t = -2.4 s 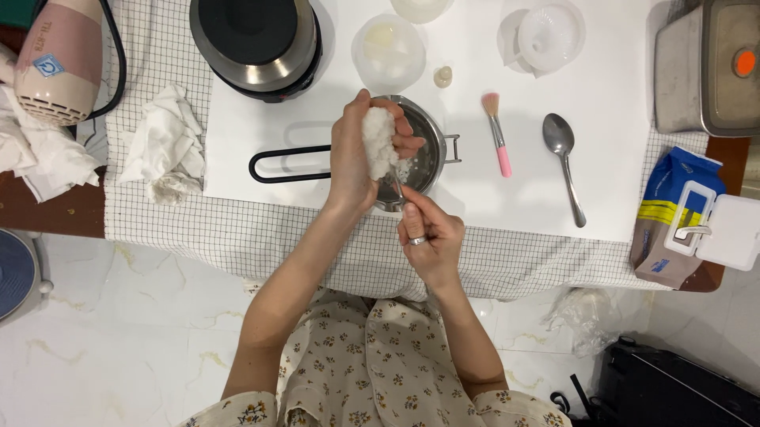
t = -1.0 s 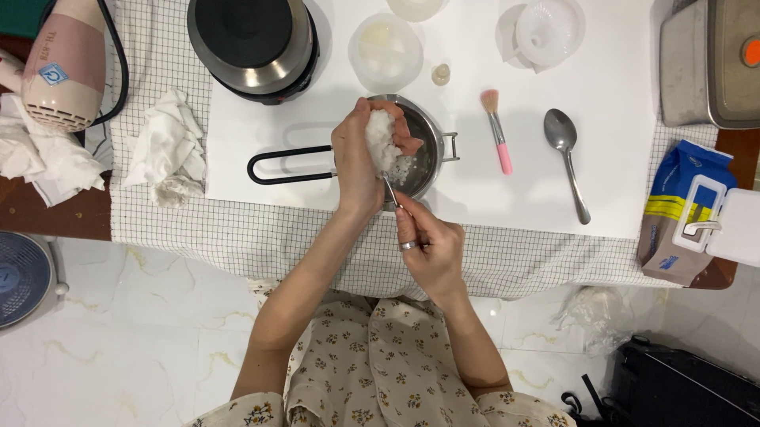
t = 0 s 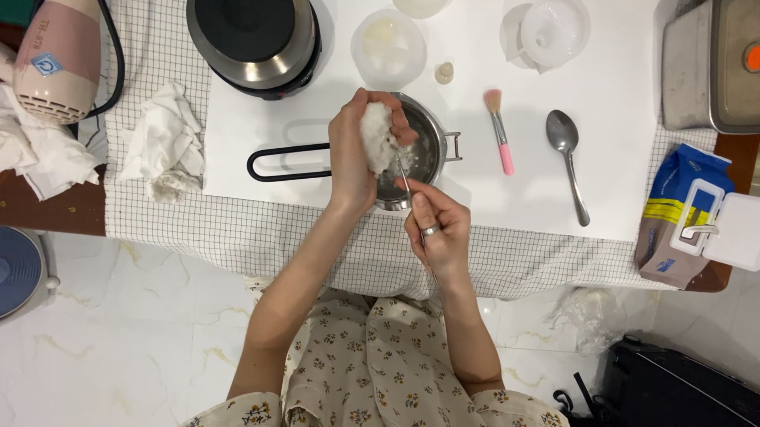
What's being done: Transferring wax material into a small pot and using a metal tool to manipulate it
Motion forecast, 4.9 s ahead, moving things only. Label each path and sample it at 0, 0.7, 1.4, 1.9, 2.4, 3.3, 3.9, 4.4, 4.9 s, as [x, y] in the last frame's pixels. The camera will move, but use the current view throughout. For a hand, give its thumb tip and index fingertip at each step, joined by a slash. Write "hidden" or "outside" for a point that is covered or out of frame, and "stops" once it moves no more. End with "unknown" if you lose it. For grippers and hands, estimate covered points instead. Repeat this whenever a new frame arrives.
white wax lump: [376, 135] [382, 142] [380, 139] [370, 135] [373, 142] [383, 152] [375, 150] [371, 143] [380, 137]
thin metal tool: [408, 193] [395, 210] [397, 209] [395, 204] [399, 207] [388, 206] [384, 196] [392, 189] [416, 190]
left hand: [362, 91]/[396, 104] [361, 108]/[407, 131] [361, 117]/[390, 115] [412, 119]/[401, 113] [426, 147]/[405, 122] [376, 108]/[395, 136] [362, 111]/[384, 130] [349, 107]/[373, 122] [427, 146]/[408, 119]
right hand: [418, 196]/[400, 183] [402, 205]/[386, 193] [405, 197]/[386, 181] [395, 212]/[390, 188] [404, 220]/[395, 195] [390, 217]/[384, 192] [389, 207]/[381, 191] [399, 194]/[390, 181] [414, 195]/[413, 178]

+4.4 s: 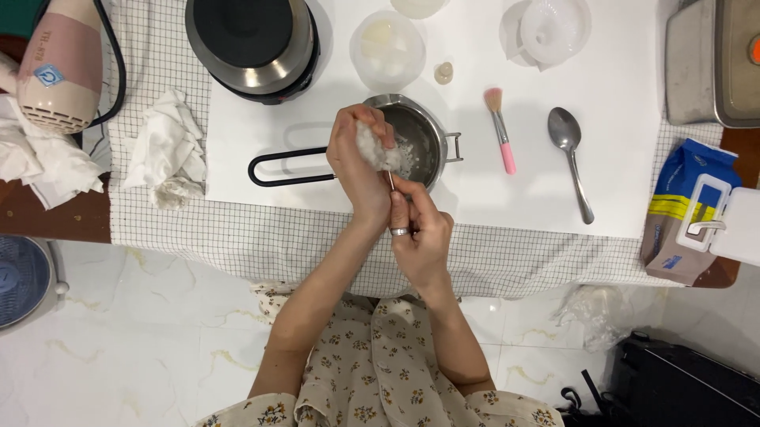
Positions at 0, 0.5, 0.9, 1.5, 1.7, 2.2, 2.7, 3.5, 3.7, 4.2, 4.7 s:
white wax lump: [370, 146] [380, 140] [376, 138] [378, 146] [379, 149] [379, 162] [380, 163] [372, 160] [375, 154] [382, 156] [379, 150]
thin metal tool: [393, 191] [417, 192] [434, 184] [429, 183] [438, 200] [385, 214] [387, 207] [392, 196] [395, 197] [388, 203] [383, 192]
left hand: [349, 111]/[372, 126] [427, 148]/[408, 122] [416, 139]/[407, 119] [428, 152]/[409, 128] [411, 144]/[406, 129] [363, 124]/[394, 148] [368, 133]/[396, 157] [349, 125]/[381, 143] [358, 118]/[387, 137] [371, 119]/[395, 141] [368, 119]/[391, 136]
right hand: [400, 197]/[391, 183] [416, 198]/[413, 181] [433, 190]/[433, 174] [427, 187]/[427, 171] [432, 197]/[425, 181] [391, 224]/[383, 205] [390, 218]/[383, 199] [394, 206]/[380, 193] [398, 208]/[391, 193] [389, 211]/[385, 193] [387, 198]/[378, 189]

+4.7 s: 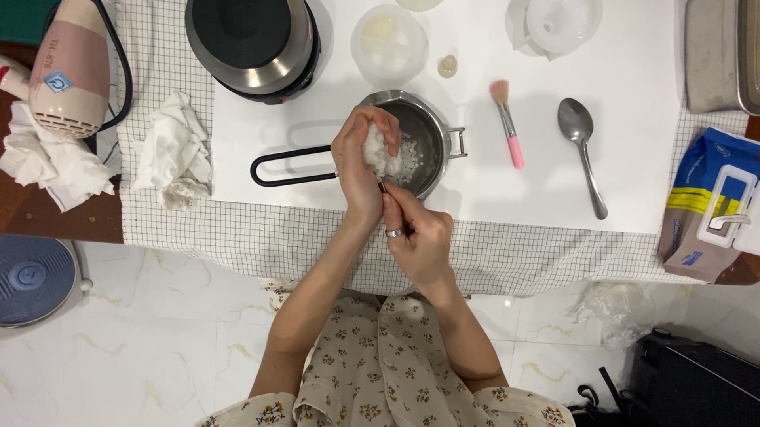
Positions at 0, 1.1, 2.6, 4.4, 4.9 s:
white wax lump: [376, 148] [376, 145] [392, 143] [377, 139] [378, 135]
thin metal tool: [384, 190] [393, 191] [408, 189] [397, 191] [465, 249]
left hand: [364, 117]/[388, 134] [356, 104]/[384, 124] [385, 116]/[408, 117] [352, 100]/[375, 111] [358, 97]/[378, 104]
right hand: [388, 196]/[379, 188] [395, 201]/[393, 188] [415, 185]/[392, 188] [398, 198]/[395, 202] unknown

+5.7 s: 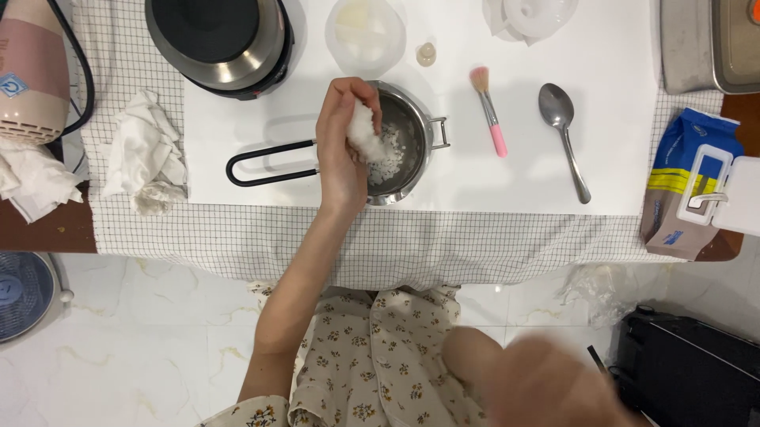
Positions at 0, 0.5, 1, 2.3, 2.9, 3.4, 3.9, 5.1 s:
white wax lump: [363, 132] [383, 127] [371, 133] [372, 154] [366, 151] [370, 152] [370, 142] [369, 153]
thin metal tool: [597, 359] [453, 222] [423, 243] [394, 206] [389, 205] [390, 204] [395, 200] [387, 204]
left hand: [349, 94]/[369, 99] [395, 143]/[398, 109] [349, 93]/[378, 98] [358, 108]/[390, 129] [339, 118]/[372, 132] [354, 115]/[386, 138] [362, 93]/[387, 112] [359, 109]/[385, 142]
right hand: [523, 288]/[505, 305] [433, 213]/[416, 195] [410, 210]/[421, 207] [403, 233]/[394, 203] [397, 232]/[393, 203] [396, 224]/[380, 206] [406, 213]/[378, 202] [395, 229]/[387, 201]

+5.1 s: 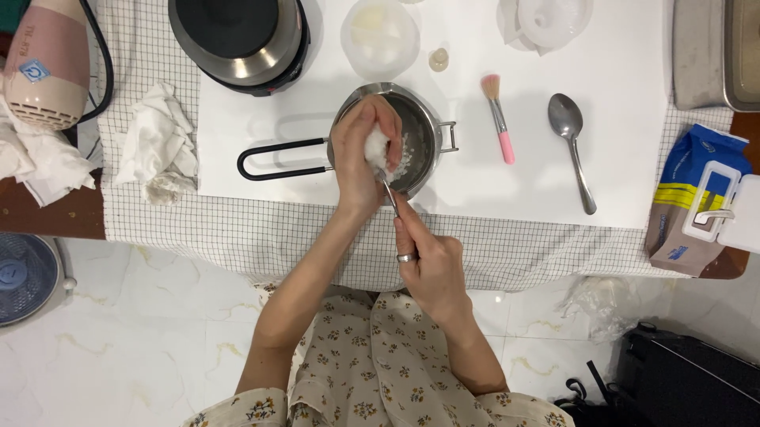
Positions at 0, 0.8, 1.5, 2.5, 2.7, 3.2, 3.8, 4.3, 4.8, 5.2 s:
thin metal tool: [392, 200] [381, 193] [391, 199] [387, 194] [386, 200] [396, 194] [390, 191] [408, 189] stops
left hand: [368, 104]/[393, 138] [357, 97]/[380, 125] [374, 106]/[391, 142] [348, 94]/[383, 126] [325, 90]/[383, 129] [347, 84]/[398, 121] [370, 97]/[399, 139] [391, 122]/[395, 102] [372, 77]/[406, 127] [391, 92]/[417, 144]
right hand: [399, 226]/[393, 198] [389, 213]/[383, 190] [397, 213]/[382, 197] [394, 214]/[383, 192] [394, 217]/[381, 195] [401, 211]/[388, 189] [396, 210]/[391, 191] [411, 208]/[406, 184] [409, 207]/[407, 181] [402, 205]/[392, 185]

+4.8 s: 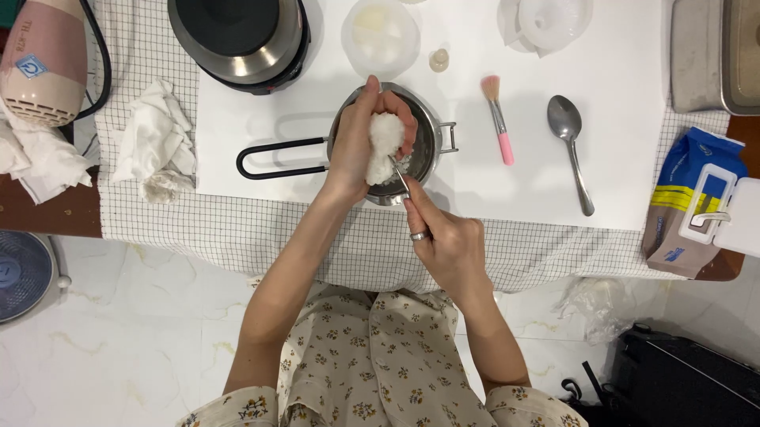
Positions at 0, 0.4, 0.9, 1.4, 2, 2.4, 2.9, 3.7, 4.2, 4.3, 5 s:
white wax lump: [384, 144] [390, 149] [389, 144] [387, 143] [392, 140] [392, 136] [401, 144] [408, 136] [404, 136] [403, 133] [396, 131]
left hand: [374, 77]/[407, 127] [393, 91]/[418, 144] [389, 83]/[417, 139] [388, 83]/[418, 136] [390, 85]/[420, 135] [387, 80]/[417, 129] [409, 87]/[421, 137] [408, 81]/[428, 145] [408, 82]/[426, 142] [411, 83]/[427, 135] [407, 86]/[420, 125]
right hand: [409, 207]/[408, 181] [403, 205]/[392, 185] [409, 195]/[388, 187] [414, 208]/[405, 188] [408, 203]/[405, 183] [408, 194]/[393, 184] [424, 201]/[420, 183] [420, 196]/[417, 175] [416, 188]/[400, 178] [418, 184]/[400, 177] [419, 197]/[414, 181]

